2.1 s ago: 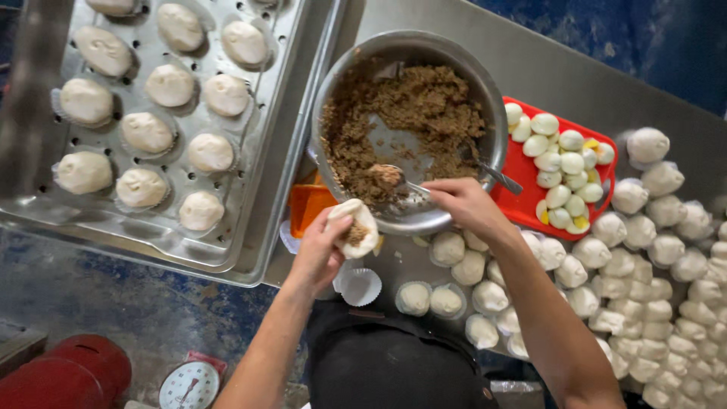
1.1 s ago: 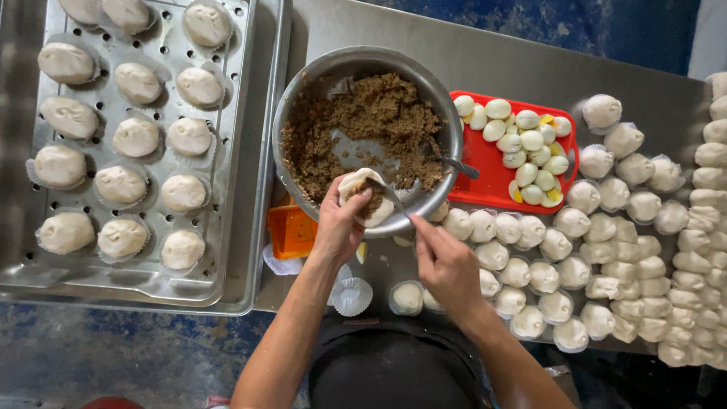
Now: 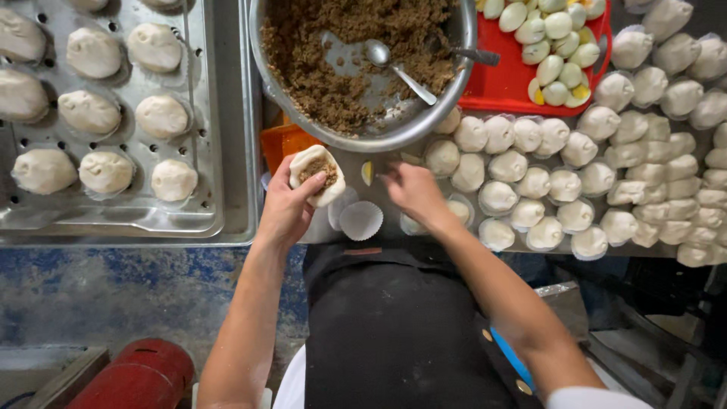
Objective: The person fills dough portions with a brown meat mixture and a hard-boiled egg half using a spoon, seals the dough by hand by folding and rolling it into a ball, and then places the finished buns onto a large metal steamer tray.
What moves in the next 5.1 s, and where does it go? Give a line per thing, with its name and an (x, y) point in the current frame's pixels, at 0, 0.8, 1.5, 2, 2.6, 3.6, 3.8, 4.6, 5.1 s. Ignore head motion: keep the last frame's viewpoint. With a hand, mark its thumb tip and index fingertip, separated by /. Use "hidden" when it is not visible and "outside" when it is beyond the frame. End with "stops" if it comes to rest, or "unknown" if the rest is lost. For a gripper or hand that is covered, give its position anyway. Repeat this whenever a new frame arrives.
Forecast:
white dough bun: (317, 175) (349, 186) (343, 183) (361, 202) (372, 214) (368, 204) (371, 188) (334, 234) (345, 259)
hard-boiled egg piece: (367, 173) (352, 186) (343, 188) (357, 199) hidden hidden hidden hidden hidden
left hand: (322, 175)/(315, 153) (356, 187)/(355, 163) (343, 196)/(333, 156) (365, 209)/(364, 169) (374, 215)/(388, 185) (368, 217)/(376, 169) (356, 206)/(343, 147) (347, 292)/(326, 190) (325, 297)/(376, 211)
right hand: (385, 177)/(388, 166) (367, 202)/(362, 187) (380, 210)/(382, 181) (395, 212)/(402, 199) (384, 230)/(387, 214) (374, 219)/(384, 196) (382, 203)/(390, 189) (370, 238)/(376, 219) (374, 262)/(373, 245)

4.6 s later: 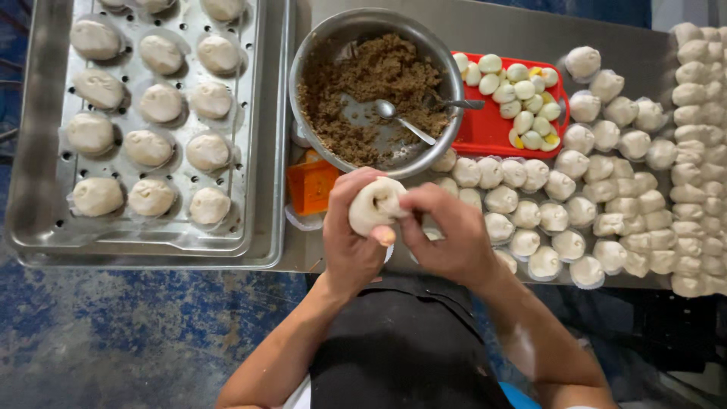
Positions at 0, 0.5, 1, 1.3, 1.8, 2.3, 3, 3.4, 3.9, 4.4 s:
white dough bun: (378, 208) (385, 229) (382, 206) (384, 206) (383, 206) (350, 215) (398, 246) (356, 261) (409, 225) (575, 239)
white paper liner: (380, 248) (380, 248) (380, 248) (380, 248) (380, 248) (380, 248) (380, 248) (352, 251) (422, 215) (584, 235)
left hand: (394, 237)/(373, 173) (379, 236)/(408, 193) (355, 197)/(389, 175) (366, 214)/(384, 167) (350, 207)/(390, 184) (330, 192)/(354, 194) (334, 243)/(355, 246) (324, 242)/(351, 240) (317, 236)/(314, 230) (342, 244)/(331, 233)
right hand: (403, 219)/(408, 200) (406, 240)/(406, 220) (398, 218)/(402, 205) (397, 221)/(400, 206) (389, 214)/(395, 199) (431, 157)/(451, 116) (399, 259)/(398, 232) (362, 269)/(355, 244) (405, 243)/(415, 213) (563, 245)/(574, 239)

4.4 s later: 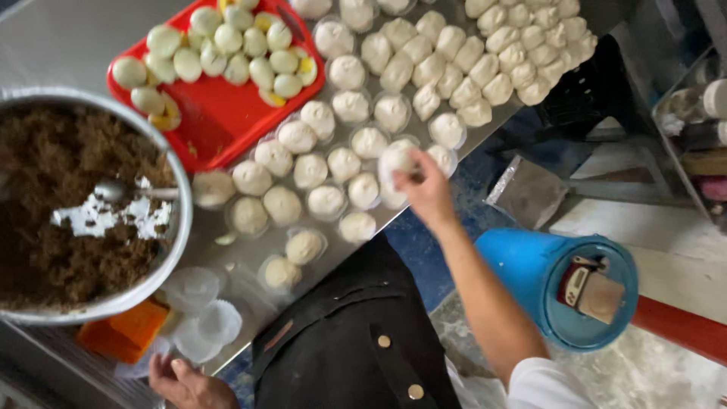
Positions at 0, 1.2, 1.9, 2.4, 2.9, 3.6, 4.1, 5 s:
white dough bun: (399, 162) (422, 115) stops
white dough bun: hidden (410, 95) (294, 211) (172, 312) (141, 380) (54, 335) (46, 356) (14, 266)
metal spoon: (139, 192) (139, 192) (139, 192) (139, 192) (123, 169) (134, 221) (148, 212) (100, 228)
white paper liner: (399, 159) (423, 119) stops
left hand: (175, 361)/(162, 351) (397, 101)/(385, 87) (181, 177)/(234, 81) (49, 274)/(121, 192) (154, 397)/(163, 391) (45, 337)/(56, 316) (34, 355)/(50, 334) outside
right hand: (394, 174)/(404, 153) (426, 91)/(438, 55) (245, 195)/(217, 97) (95, 336)/(11, 246) (93, 218)/(112, 204) (104, 254)/(103, 245) (115, 237)/(119, 233) (97, 268)/(54, 256)

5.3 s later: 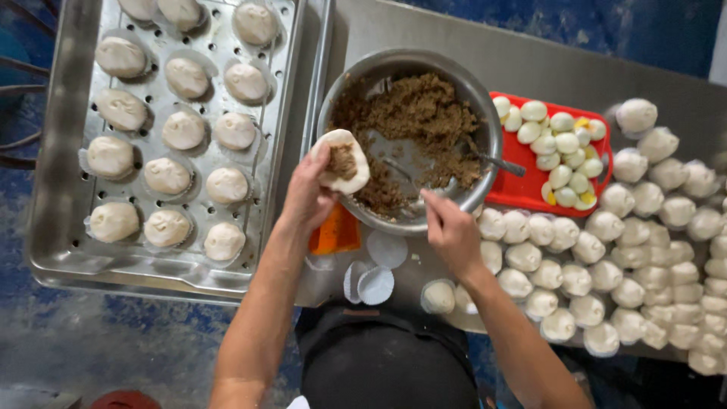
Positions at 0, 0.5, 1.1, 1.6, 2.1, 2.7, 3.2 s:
white dough bun: (341, 161) (327, 206) (376, 182) (375, 190) (381, 193) (375, 191) (353, 199)
metal spoon: (409, 182) (399, 180) (405, 202) (419, 202) (403, 197) (397, 204) hidden
left hand: (325, 149)/(339, 143) (324, 195)/(329, 185) (380, 178)/(378, 163) (379, 185)/(380, 168) (379, 184)/(383, 172) (373, 185)/(378, 169) (345, 194)/(350, 174)
right hand: (430, 207)/(424, 190) (415, 188)/(407, 182) (423, 226)/(421, 203) (432, 229)/(431, 208) (431, 234)/(428, 213) (428, 242)/(430, 220) (458, 229)/(457, 210)

